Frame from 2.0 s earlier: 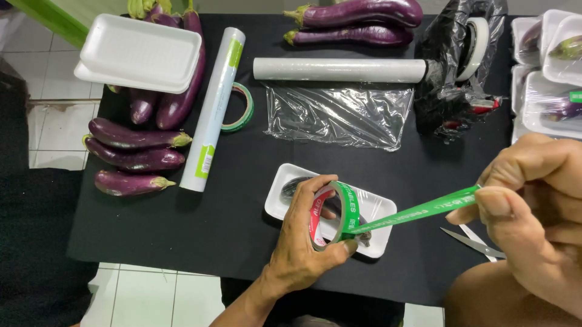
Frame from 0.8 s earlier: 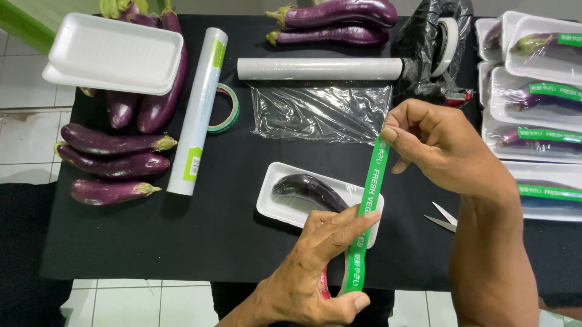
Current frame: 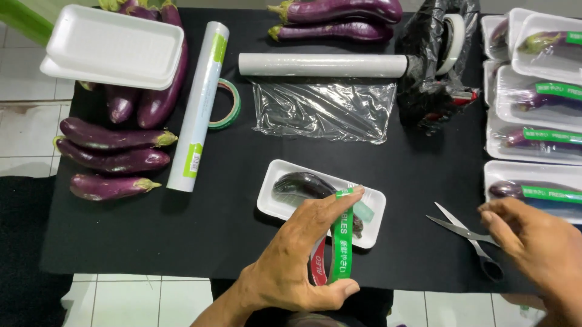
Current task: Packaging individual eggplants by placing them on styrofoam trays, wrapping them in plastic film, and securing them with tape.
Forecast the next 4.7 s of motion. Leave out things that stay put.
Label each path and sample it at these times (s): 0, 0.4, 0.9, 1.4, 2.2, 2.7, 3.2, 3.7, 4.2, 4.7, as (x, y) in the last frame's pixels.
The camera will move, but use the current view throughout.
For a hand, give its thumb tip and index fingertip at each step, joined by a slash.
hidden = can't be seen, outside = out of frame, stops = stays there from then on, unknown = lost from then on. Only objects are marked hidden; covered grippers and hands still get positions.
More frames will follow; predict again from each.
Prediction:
green printed tape roll with red core: (331, 256) (332, 245) (347, 203) (346, 206) (356, 219) (351, 184) (422, 185) (434, 192) stops
black-handled scissors: (471, 236) (468, 235) (474, 250) (430, 201) (431, 205) (464, 220) stops
strip of green printed tape: hidden hidden hidden hidden hidden (338, 116) (324, 140) (349, 170) (371, 174) (427, 197)
left hand: (353, 286)/(355, 198) (356, 271)/(353, 183) (383, 218)/(377, 127) (372, 233)/(378, 135) (380, 250)/(397, 151) (385, 220)/(338, 114) (349, 227)/(303, 134) (355, 262)/(331, 159) (392, 242)/(375, 204) (347, 193)/(388, 185)
right hand: (485, 215)/(483, 213) (488, 262)/(495, 235) (498, 277)/(487, 237) (445, 251)/(429, 196) (449, 231)/(420, 204) (486, 262)/(490, 233) (411, 214)/(414, 201) (365, 196)/(365, 167) (390, 162)/(398, 179) (450, 183)/(441, 203)

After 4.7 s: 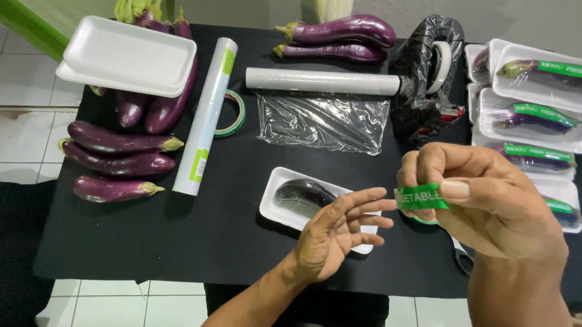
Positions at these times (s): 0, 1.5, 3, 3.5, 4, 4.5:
wrapped foam tray with eggplant: (320, 210) (320, 210) (320, 210) (320, 210) (328, 217) (501, 204)
strip of green printed tape: (422, 195) (326, 203) (327, 206) (320, 204) (324, 211) (508, 201)
left hand: (347, 197)/(384, 192) (297, 178)/(293, 189) (301, 247)/(312, 194) (290, 241)/(302, 193) (264, 193)/(267, 176) (337, 196)/(346, 187)
right hand: (441, 181)/(434, 201) (356, 216)/(364, 232) (311, 242)/(318, 206) (333, 251)/(339, 221) (388, 239)/(391, 221) outside

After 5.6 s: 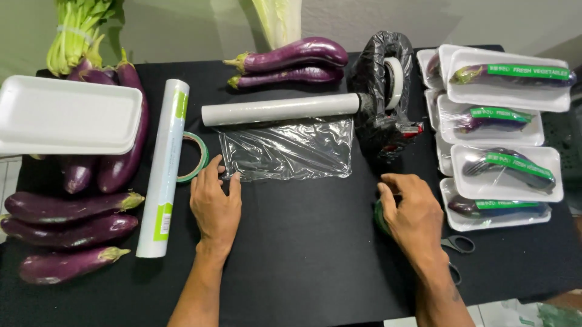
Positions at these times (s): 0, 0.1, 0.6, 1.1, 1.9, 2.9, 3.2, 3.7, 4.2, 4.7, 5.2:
green printed tape roll with red core: (391, 216) (398, 213) (413, 205) stops
plain white roll of cling film: (280, 109) (280, 109) (283, 111) (284, 122) (295, 193) (304, 228) (307, 232) (311, 246) (309, 252) (305, 250) (301, 248)
left hand: (236, 176)/(221, 159) (236, 175)/(224, 157) (231, 174)/(220, 155) (212, 193)/(203, 168) (218, 276)/(208, 253) (225, 315)/(218, 289) (225, 323)/(224, 299) outside/(236, 319) outside outside/(369, 313) outside/(374, 323)
right hand: (383, 184)/(385, 178) (376, 216)/(394, 197) (352, 169)/(360, 177) (363, 183)/(362, 188) (367, 255)/(376, 272) (382, 306)/(390, 298) (383, 315)/(393, 312) (385, 325)/(399, 326) (382, 324)/outside (382, 325)/(394, 325) (369, 252)/(362, 228)

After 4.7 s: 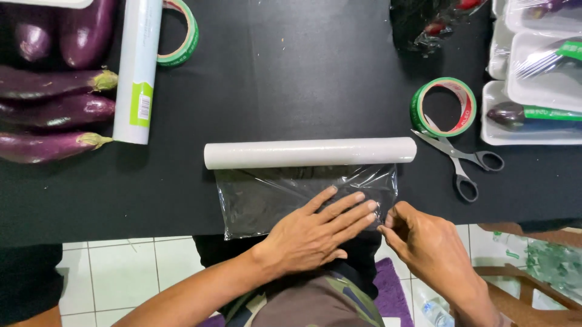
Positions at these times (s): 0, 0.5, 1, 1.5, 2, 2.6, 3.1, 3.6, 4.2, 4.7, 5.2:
plain white roll of cling film: (310, 153) (305, 150) (309, 148) (307, 154) (307, 154) (307, 154) (307, 154) (307, 154) (307, 154) (307, 154) (309, 116)
left hand: (343, 256)/(373, 216) (339, 260)/(377, 227) (341, 265)/(388, 236) (335, 243)/(372, 234) (337, 245)/(379, 241) (331, 258)/(375, 228) (339, 250)/(375, 226) (339, 240)/(375, 225) (339, 249)/(373, 226) (332, 258)/(371, 228) (331, 264)/(375, 226)
right hand: (384, 231)/(397, 231) (384, 154)/(380, 126) (328, 154)/(330, 131) (393, 212)/(396, 216) (387, 232)/(389, 251) (376, 229)/(378, 221) (386, 222)/(390, 218) (402, 218)/(397, 231) (383, 233)/(395, 232) (374, 221)/(367, 195) (298, 117)/(323, 61)

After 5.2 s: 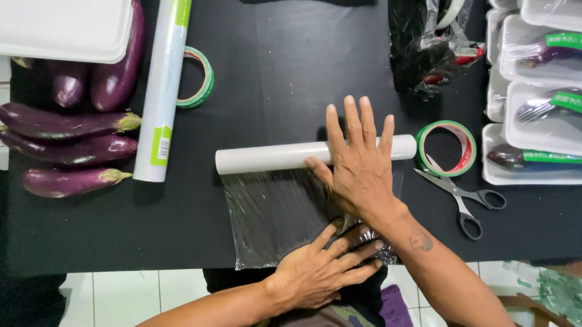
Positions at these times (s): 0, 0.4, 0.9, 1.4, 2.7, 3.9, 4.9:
plain white roll of cling film: (316, 154) (315, 128) (315, 106) (311, 104) (306, 43) (304, 30) (304, 30)
left hand: (336, 299)/(380, 262) (342, 290)/(380, 263) (338, 300)/(380, 263) (343, 296)/(379, 262) (359, 272)/(378, 255) (293, 272)/(295, 240) (232, 271)/(225, 261)
right hand: (306, 158)/(329, 108) (327, 86)/(339, 55) (282, 62)/(305, 24) (270, 110)/(285, 67) (280, 12)/outside (406, 247)/(403, 257) (394, 263)/(393, 284)

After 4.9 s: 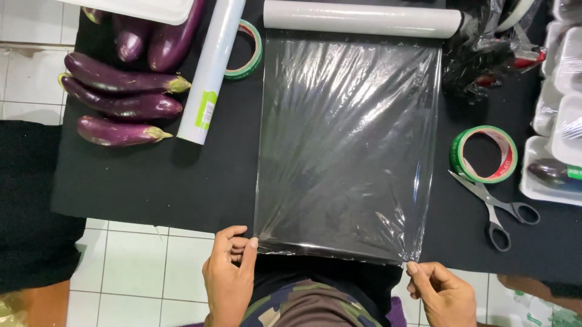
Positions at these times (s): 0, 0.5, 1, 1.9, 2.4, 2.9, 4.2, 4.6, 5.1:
plain white roll of cling film: (362, 19) (362, 19) (361, 20) outside (360, 2) stops
short purple eggplant: (119, 133) (119, 133) (119, 133) (119, 133) (119, 133) (120, 126) (415, 39) (409, 40) (394, 51)
empty white foam tray: (127, 7) (127, 7) (127, 7) (127, 7) (127, 7) (127, 7) outside outside outside
left hand: (253, 242)/(247, 231) (308, 238)/(310, 219) (372, 265)/(407, 220) (371, 227)/(400, 218) (377, 229)/(392, 214) (139, 138)/(142, 118) outside (148, 3)/outside (132, 12)/outside
right hand: (412, 263)/(409, 283) (444, 254)/(435, 257) (331, 3)/outside outside (423, 48)/outside (464, 117)/(470, 36) (387, 83)/(402, 72) (380, 86)/(402, 76) (370, 96)/(387, 62)

